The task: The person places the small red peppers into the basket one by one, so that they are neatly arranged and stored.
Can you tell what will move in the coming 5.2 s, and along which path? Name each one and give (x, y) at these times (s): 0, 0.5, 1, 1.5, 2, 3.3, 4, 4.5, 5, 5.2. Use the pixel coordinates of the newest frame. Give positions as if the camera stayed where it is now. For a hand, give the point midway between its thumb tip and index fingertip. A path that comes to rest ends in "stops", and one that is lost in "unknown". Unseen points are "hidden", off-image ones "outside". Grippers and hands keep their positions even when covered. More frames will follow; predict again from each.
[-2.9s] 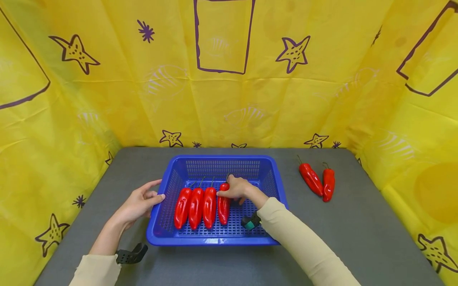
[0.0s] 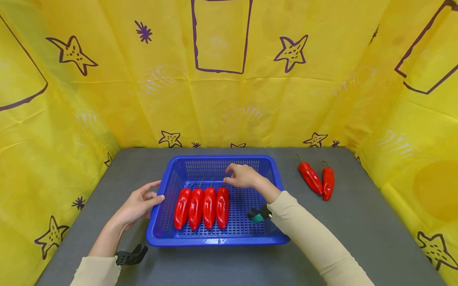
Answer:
right hand: (223, 178) (229, 169) (239, 161) (254, 152) (274, 148) (326, 152) (332, 163) (332, 171) (330, 175) (329, 175)

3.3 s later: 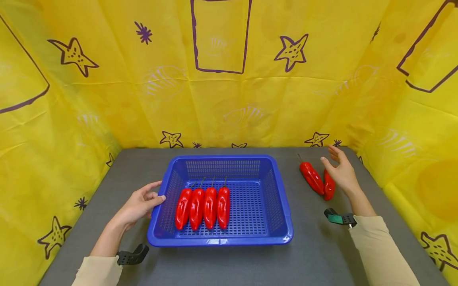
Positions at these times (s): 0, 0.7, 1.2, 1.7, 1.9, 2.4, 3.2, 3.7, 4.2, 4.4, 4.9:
red pepper: (329, 184) (329, 184) (329, 184) (330, 183) (329, 183) (329, 182) (328, 179) (323, 172) (316, 170) (313, 169) (305, 164)
right hand: (327, 151) (333, 163) (333, 171) (331, 174) (330, 175) (330, 176) (329, 171) (325, 164) (319, 160) (316, 159) (307, 154)

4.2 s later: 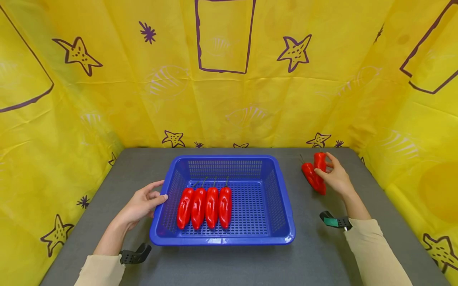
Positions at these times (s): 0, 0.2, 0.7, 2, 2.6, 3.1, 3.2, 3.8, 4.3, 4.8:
red pepper: (319, 170) (316, 169) (308, 164) (277, 159) (267, 166) (259, 169) (257, 171) (250, 179) (246, 188) (245, 194)
right hand: (321, 161) (318, 159) (309, 154) (275, 149) (264, 156) (255, 159) (253, 160) (243, 170) (239, 179) (237, 186)

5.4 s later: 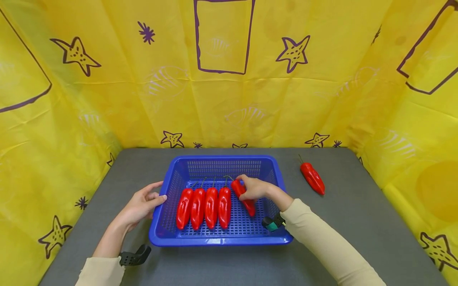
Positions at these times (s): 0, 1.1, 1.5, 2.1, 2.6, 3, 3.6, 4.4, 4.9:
red pepper: (244, 197) (244, 198) (244, 198) (243, 199) (244, 200) (244, 200) (243, 202) (239, 205) (238, 206)

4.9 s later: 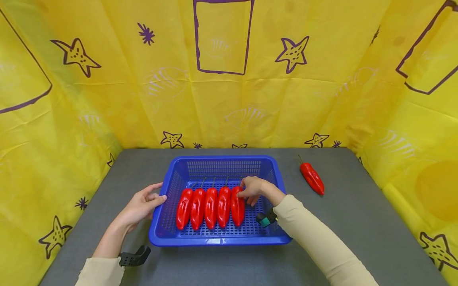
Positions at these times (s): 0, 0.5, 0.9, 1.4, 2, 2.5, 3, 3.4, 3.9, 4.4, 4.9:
right hand: (236, 196) (236, 196) (236, 196) (237, 196) (238, 186) (246, 176) (259, 169) (273, 163) (288, 157) (303, 156) (313, 160)

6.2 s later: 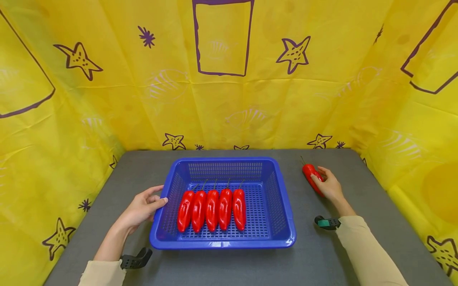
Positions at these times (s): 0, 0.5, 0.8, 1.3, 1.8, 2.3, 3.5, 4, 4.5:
red pepper: (313, 179) (313, 179) (312, 179) (313, 179) (313, 179) (314, 180) (304, 169) (296, 165) (287, 162)
right hand: (315, 171) (315, 172) (314, 173) (314, 174) (315, 174) (315, 173) (306, 161) (297, 156) (288, 152)

